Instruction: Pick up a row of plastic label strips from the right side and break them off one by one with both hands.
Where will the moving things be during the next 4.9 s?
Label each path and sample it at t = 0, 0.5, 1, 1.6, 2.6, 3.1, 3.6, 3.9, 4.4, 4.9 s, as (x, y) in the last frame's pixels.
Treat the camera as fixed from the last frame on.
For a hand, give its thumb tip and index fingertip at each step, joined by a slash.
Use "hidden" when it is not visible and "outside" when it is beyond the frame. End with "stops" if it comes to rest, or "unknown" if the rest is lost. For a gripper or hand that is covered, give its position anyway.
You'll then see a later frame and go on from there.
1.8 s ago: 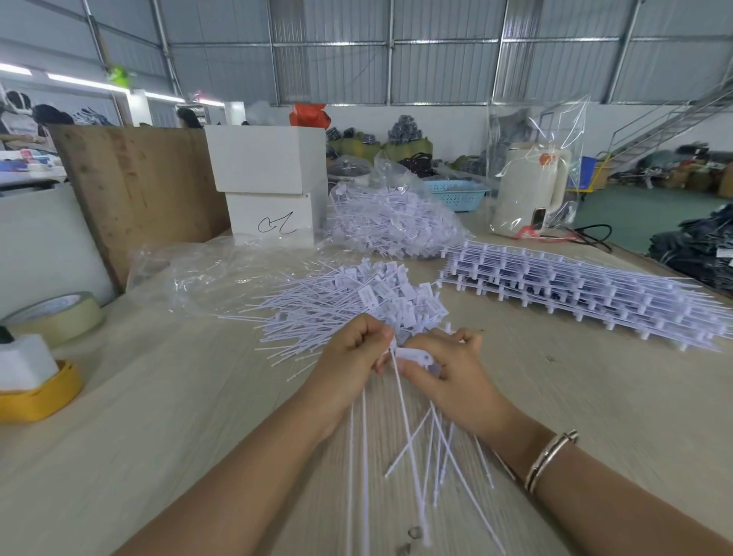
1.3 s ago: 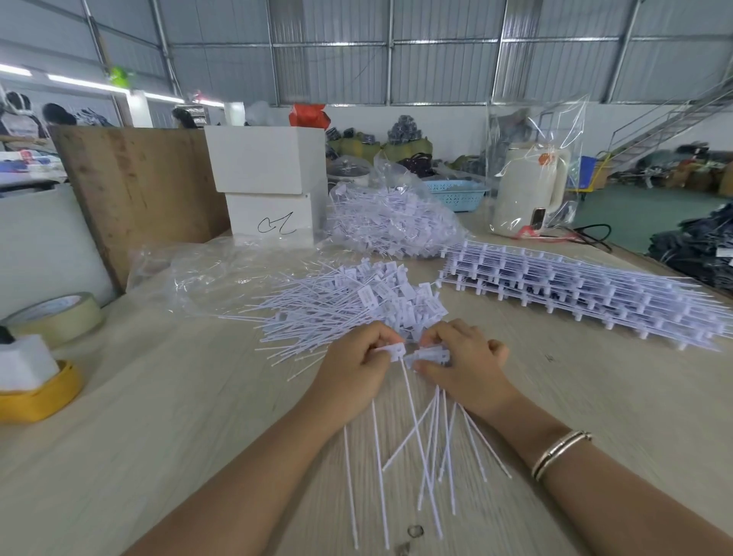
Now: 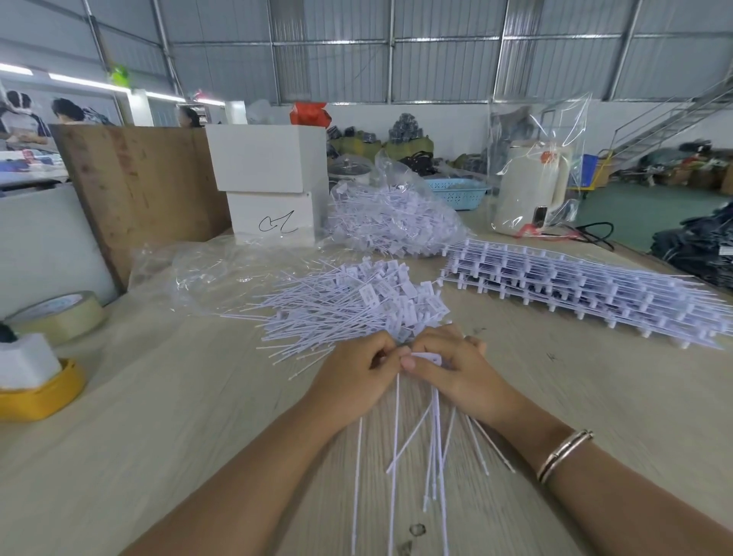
white plastic label strip: (399, 359) (383, 353) (376, 353) (395, 365) (403, 352) (405, 345) (393, 346) hidden hidden hidden
bunch of loose white label ties: (439, 418) (439, 418) (439, 418) (439, 418) (439, 418) (439, 418) (439, 418) (439, 418) (410, 388) (391, 370)
left hand: (408, 350)/(394, 370) (395, 331)/(393, 353) (371, 347)/(390, 350) (391, 359)/(414, 332) (395, 337)/(397, 335) (398, 335)/(400, 335) (399, 334)/(382, 332) (413, 347)/(381, 321) (428, 372)/(379, 396) (374, 377)/(373, 364)
right hand: (398, 359)/(404, 373) (393, 351)/(400, 362) (409, 347)/(421, 349) (398, 351)/(397, 362) (399, 349)/(396, 351) (399, 341)/(402, 343) (403, 345)/(409, 346) (432, 323)/(435, 317) (435, 392)/(444, 414) (459, 351)/(427, 360)

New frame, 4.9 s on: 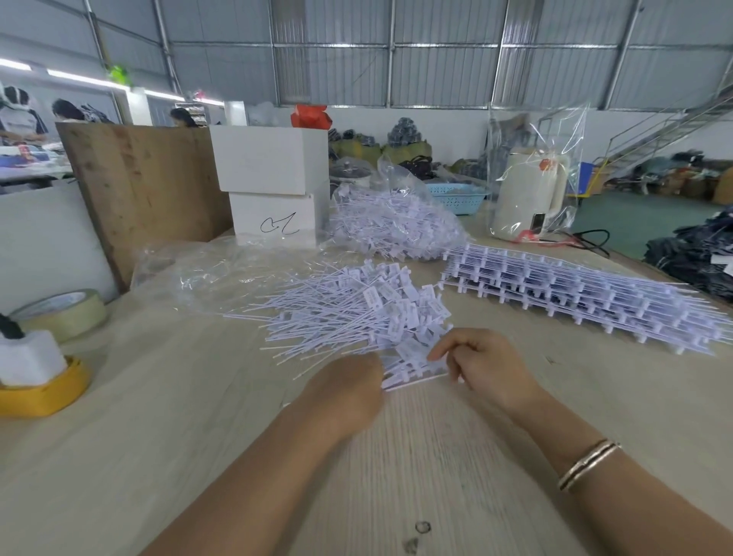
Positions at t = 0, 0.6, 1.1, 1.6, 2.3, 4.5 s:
bunch of loose white label ties: (401, 369) (376, 282) hidden hidden hidden hidden
left hand: (378, 377)/(376, 365) (365, 288)/(361, 286) (355, 318)/(339, 299) (401, 336)/(405, 334) (461, 383)/(463, 385) (519, 305)/(530, 302)
right hand: (461, 353)/(430, 361) (485, 340)/(456, 341) (475, 342)/(450, 346) (466, 352)/(442, 360) (533, 292)/(526, 282) (537, 313)/(510, 295)

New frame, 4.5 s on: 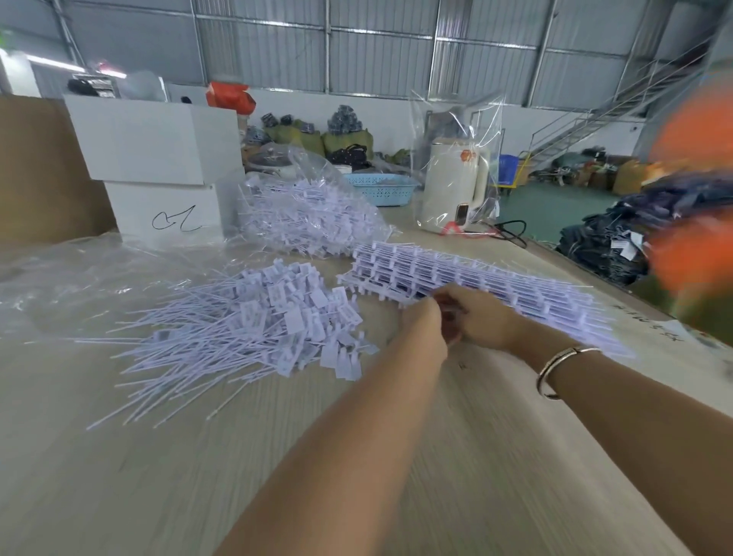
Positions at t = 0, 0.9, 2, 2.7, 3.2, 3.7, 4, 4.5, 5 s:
white plastic label strip: (452, 307) (456, 334) (262, 407) (212, 393) (149, 433) (148, 430) (154, 428) (117, 442) (147, 430)
left hand: (436, 307)/(446, 303) (444, 338)/(452, 340) (290, 387)/(264, 422) (297, 358)/(296, 381) (324, 386)/(300, 407) (310, 362)/(324, 388) (306, 359)/(320, 384) (274, 351)/(282, 380) (311, 400)/(321, 372)
right hand: (452, 315)/(426, 296) (467, 307)/(448, 294) (410, 310)/(396, 316) (335, 377)/(355, 379) (338, 399)/(355, 407) (309, 390)/(298, 399) (308, 386)/(297, 400) (321, 379)/(324, 393) (310, 389)/(321, 406)

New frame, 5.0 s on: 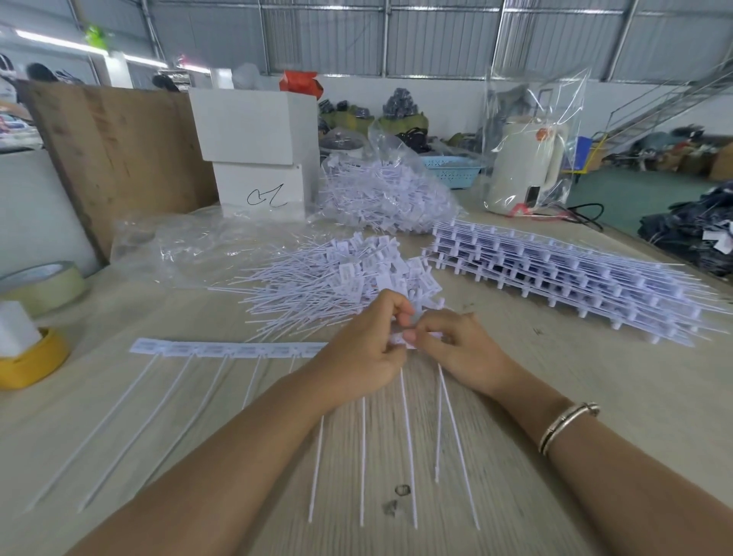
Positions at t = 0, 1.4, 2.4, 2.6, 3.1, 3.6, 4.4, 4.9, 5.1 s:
white plastic label strip: (281, 350) (292, 353) (311, 352) (314, 351) (309, 354) (294, 347) (332, 343) (340, 342) (323, 340)
left hand: (406, 341)/(416, 317) (391, 286)/(388, 331) (407, 316)/(398, 354) (404, 311)/(396, 347) (397, 296)/(384, 339) (370, 315)/(390, 315) (401, 319)/(386, 349) (397, 302)/(393, 337) (385, 290)/(371, 326)
right hand: (403, 332)/(410, 349) (399, 325)/(416, 337) (399, 340)/(404, 351) (403, 332)/(392, 335) (401, 323)/(394, 328) (401, 338)/(413, 331) (397, 338)/(409, 346) (400, 318)/(418, 335) (400, 314)/(415, 334)

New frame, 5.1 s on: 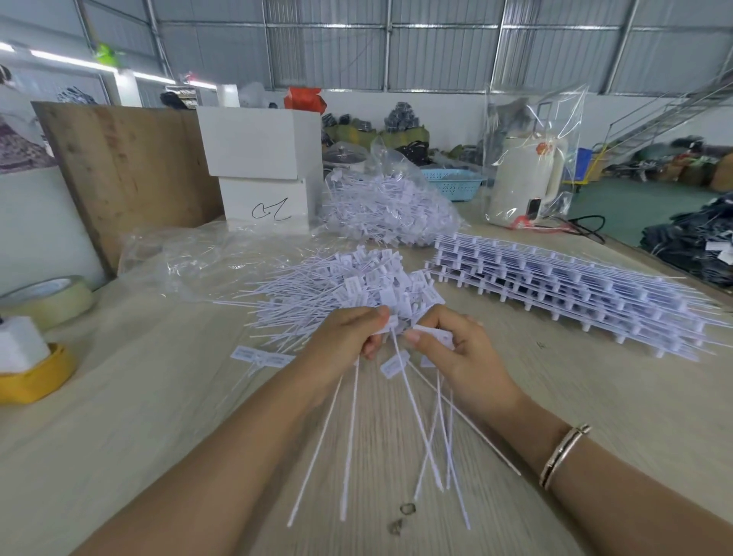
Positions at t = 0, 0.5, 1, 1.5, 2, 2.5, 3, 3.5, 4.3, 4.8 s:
white plastic label strip: (326, 355) (320, 357) (345, 351) (354, 354) (329, 354) (356, 340) (363, 357) (346, 353) (376, 352) (389, 346)
left hand: (388, 305)/(374, 341) (385, 333)/(400, 319) (406, 334)/(389, 354) (399, 318)/(401, 344) (374, 325)/(390, 346) (400, 330)/(405, 324) (404, 332)/(387, 362) (391, 309)/(388, 341) (399, 331)/(391, 366) (402, 317)/(396, 360)
right hand: (402, 330)/(417, 350) (417, 324)/(412, 320) (418, 326)/(422, 345) (400, 330)/(398, 347) (409, 333)/(429, 339) (406, 338)/(403, 350) (397, 352)/(395, 358) (405, 329)/(414, 353) (406, 339)/(405, 353) (408, 328)/(418, 345)

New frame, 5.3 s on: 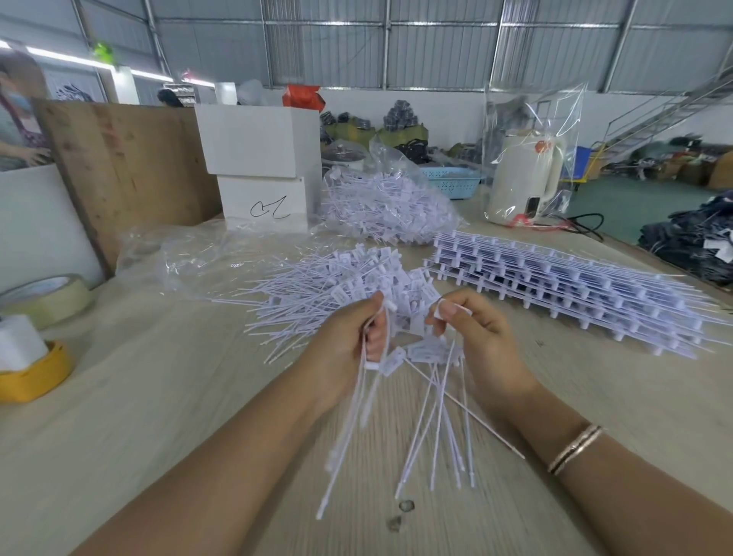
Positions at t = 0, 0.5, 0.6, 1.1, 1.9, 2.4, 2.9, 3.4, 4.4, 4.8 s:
white plastic label strip: (376, 332) (381, 346) (383, 348) (398, 343) (392, 333) (392, 348) (410, 327) (408, 330) hidden hidden
left hand: (389, 296)/(376, 331) (395, 319)/(399, 291) (398, 319)/(407, 293) (402, 328)/(383, 361) (402, 305)/(392, 336) (382, 349)/(406, 364) (396, 324)/(392, 338) (398, 319)/(401, 338) (407, 317)/(375, 331) (419, 355)/(381, 385)
right hand: (432, 309)/(432, 321) (419, 312)/(406, 322) (400, 331)/(397, 347) (404, 342)/(406, 348) (430, 312)/(422, 316) (412, 324)/(409, 316) (418, 320)/(430, 337) (410, 329)/(401, 332) (437, 308)/(435, 301) (500, 364)/(513, 380)

